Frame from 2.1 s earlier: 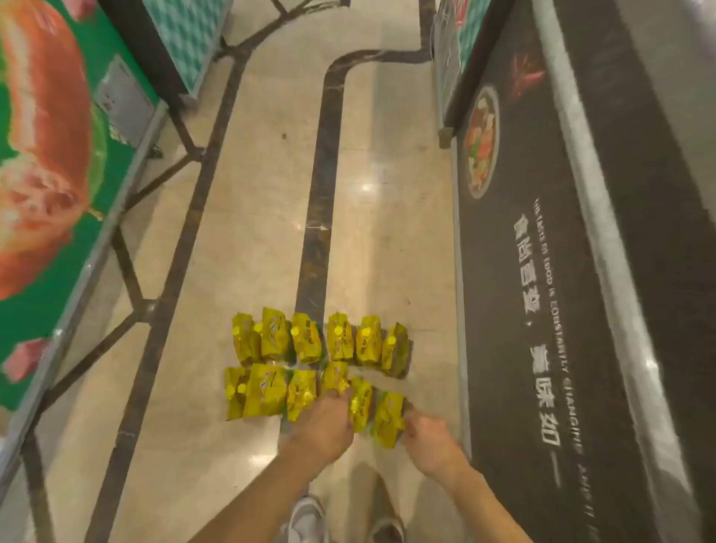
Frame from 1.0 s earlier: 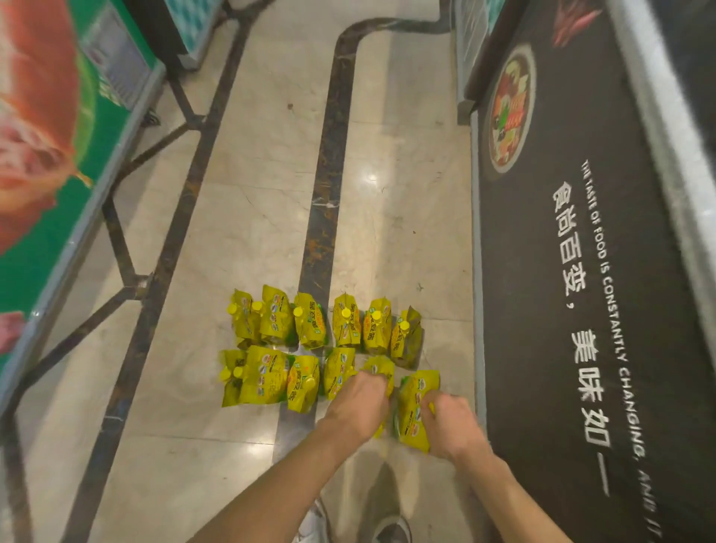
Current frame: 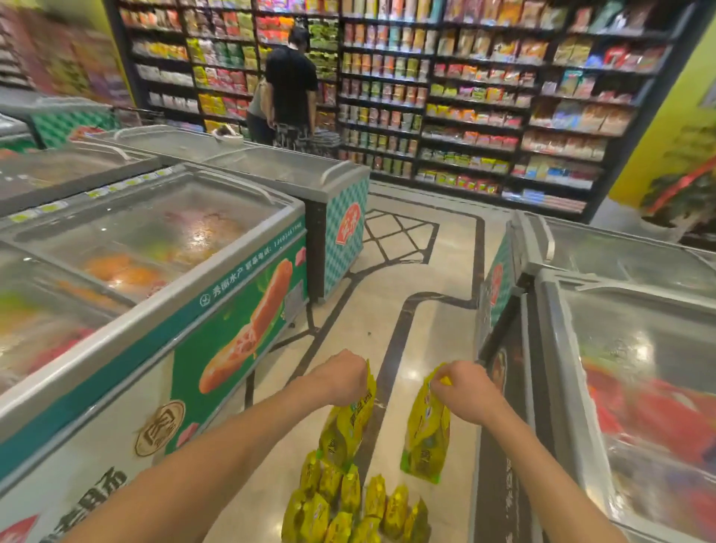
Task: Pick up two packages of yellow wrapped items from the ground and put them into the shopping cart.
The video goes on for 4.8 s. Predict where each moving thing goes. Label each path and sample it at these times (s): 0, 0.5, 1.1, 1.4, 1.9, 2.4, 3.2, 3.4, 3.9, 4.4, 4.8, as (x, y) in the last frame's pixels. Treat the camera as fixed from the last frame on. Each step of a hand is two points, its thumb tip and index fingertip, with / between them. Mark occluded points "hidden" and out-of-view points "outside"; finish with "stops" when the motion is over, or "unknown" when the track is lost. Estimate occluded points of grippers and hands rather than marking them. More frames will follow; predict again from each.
yellow spouted pouch: (349, 416) (231, 506) outside hidden hidden hidden outside outside outside stops
yellow spouted pouch: (427, 427) (318, 458) outside outside hidden outside outside outside outside stops
left hand: (352, 383)/(350, 393) (214, 457)/(213, 475) outside unknown
right hand: (436, 384)/(432, 396) (310, 417)/(325, 431) outside outside unknown

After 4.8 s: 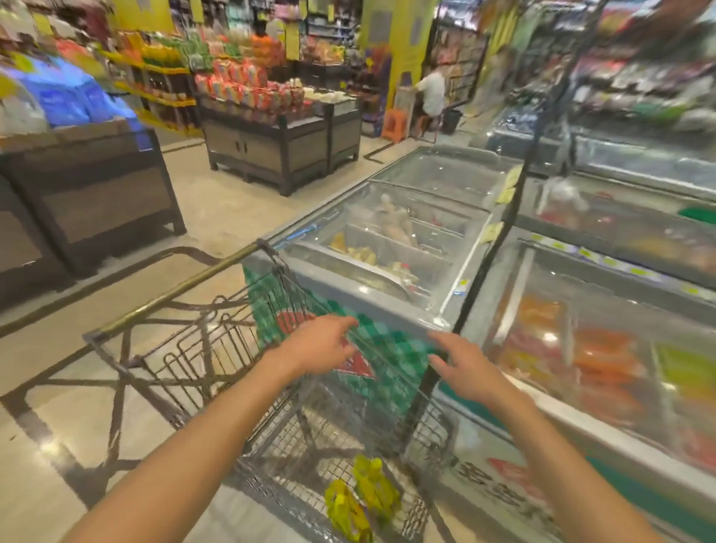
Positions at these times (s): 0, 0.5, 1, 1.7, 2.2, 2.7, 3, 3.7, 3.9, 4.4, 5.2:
left hand: (355, 345)/(359, 318) (498, 468)/(510, 433) outside unknown
right hand: (427, 354)/(425, 332) outside/(602, 513) outside unknown

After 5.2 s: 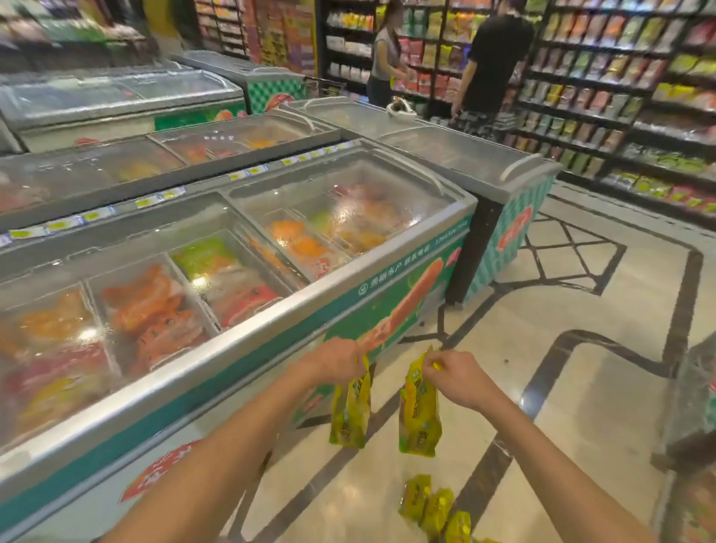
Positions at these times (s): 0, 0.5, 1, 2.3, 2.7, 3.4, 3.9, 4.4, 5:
yellow spouted pouch: (351, 405) (259, 441) outside outside outside outside stops
yellow spouted pouch: (420, 406) (315, 406) outside outside outside outside stops
left hand: (360, 367)/(351, 374) (224, 401)/(233, 406) outside outside outside outside outside outside (67, 510)/(78, 463)
right hand: (426, 369)/(425, 381) (308, 374)/(305, 384) (19, 518)/(20, 539) outside outside outside outside outside (179, 459)/(173, 435)

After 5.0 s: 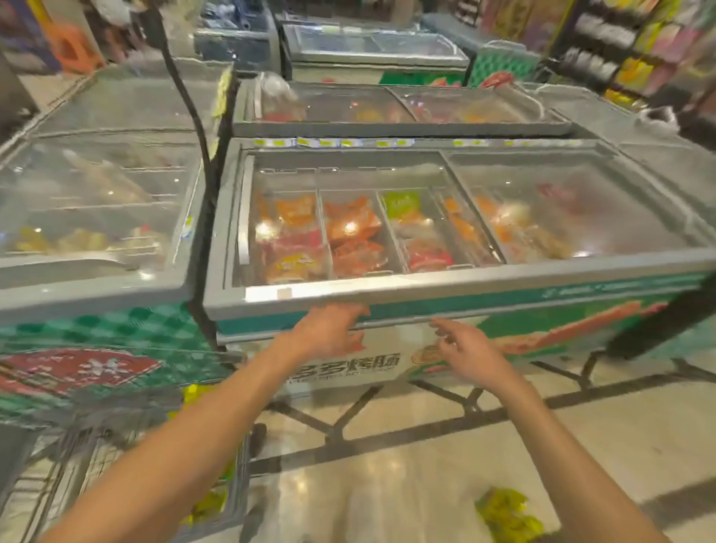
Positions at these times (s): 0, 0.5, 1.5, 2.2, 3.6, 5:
yellow spouted pouch: hidden outside outside outside outside (382, 420)
yellow spouted pouch: hidden outside outside outside outside (478, 422)
left hand: (368, 334)/(371, 310) (560, 402)/(550, 388) outside outside outside (384, 372)/(378, 382)
right hand: (442, 344)/(434, 325) (638, 445)/(626, 428) outside outside outside (488, 379)/(476, 385)

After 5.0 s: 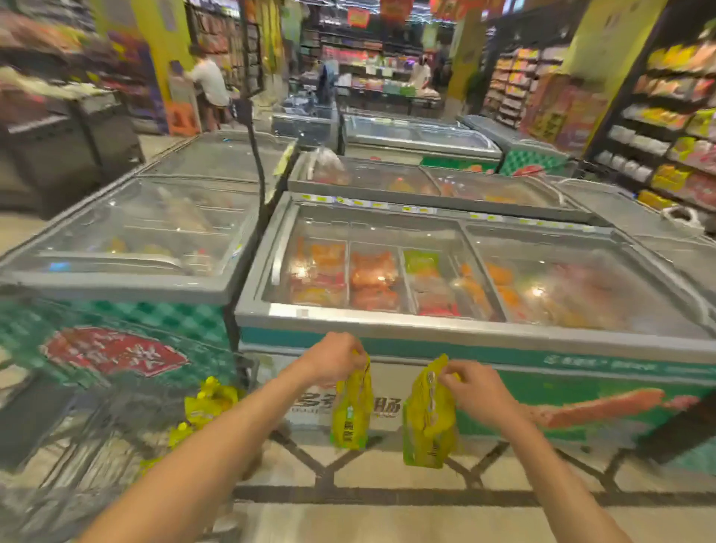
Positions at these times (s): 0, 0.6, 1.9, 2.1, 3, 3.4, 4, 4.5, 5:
yellow spouted pouch: (354, 404) (139, 379) (82, 475) (85, 479) (104, 483) (104, 483) (104, 483) hidden hidden
yellow spouted pouch: (430, 414) (220, 337) (111, 439) (113, 442) (128, 437) (128, 437) (128, 437) hidden hidden
left hand: (358, 356)/(354, 367) (135, 339)/(139, 350) (87, 468)/(86, 472) (88, 472)/(80, 477) outside outside (132, 307)/(139, 295) (323, 324)/(326, 314) (525, 422)/(530, 416)
right hand: (438, 375)/(430, 381) (226, 307)/(229, 316) (105, 429)/(106, 435) (105, 432)/(107, 439) outside (26, 284)/(9, 287) (198, 293)/(190, 293) (370, 327)/(367, 316) (604, 474)/(593, 461)

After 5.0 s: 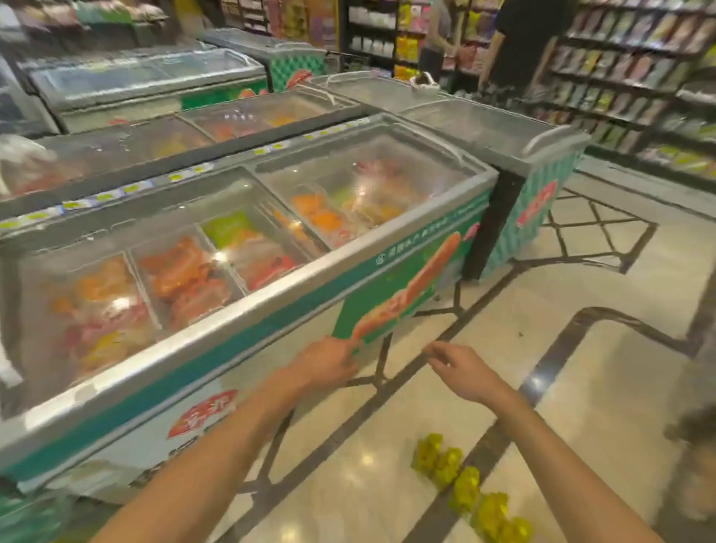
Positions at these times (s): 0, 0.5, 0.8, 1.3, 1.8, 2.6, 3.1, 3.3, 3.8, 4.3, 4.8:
yellow spouted pouch: (427, 453) (427, 453) (427, 453) (427, 453) (429, 450) (429, 436) (453, 372) (452, 357) (431, 329) (349, 356) (151, 462)
yellow spouted pouch: (447, 467) (447, 467) (447, 467) (447, 467) (448, 460) (461, 443) (500, 368) (506, 354) (494, 327) (396, 337) (186, 426)
left hand: (364, 363)/(368, 350) (478, 395)/(484, 383) (489, 397)/(490, 389) (463, 403)/(466, 401) (444, 442)/(447, 438) (442, 414)/(441, 417) (472, 337)/(467, 343) (473, 315)/(467, 324) (452, 287)/(445, 298) (349, 315)/(354, 324) (59, 459)/(84, 457)
right hand: (436, 361)/(426, 353) (558, 422)/(547, 417) (555, 435)/(547, 434) (497, 438)/(493, 441) (454, 450)/(453, 447) (475, 434)/(470, 433) (517, 348)/(510, 354) (525, 322)/(520, 332) (511, 292)/(507, 302) (401, 302)/(397, 304) (151, 401)/(149, 410)

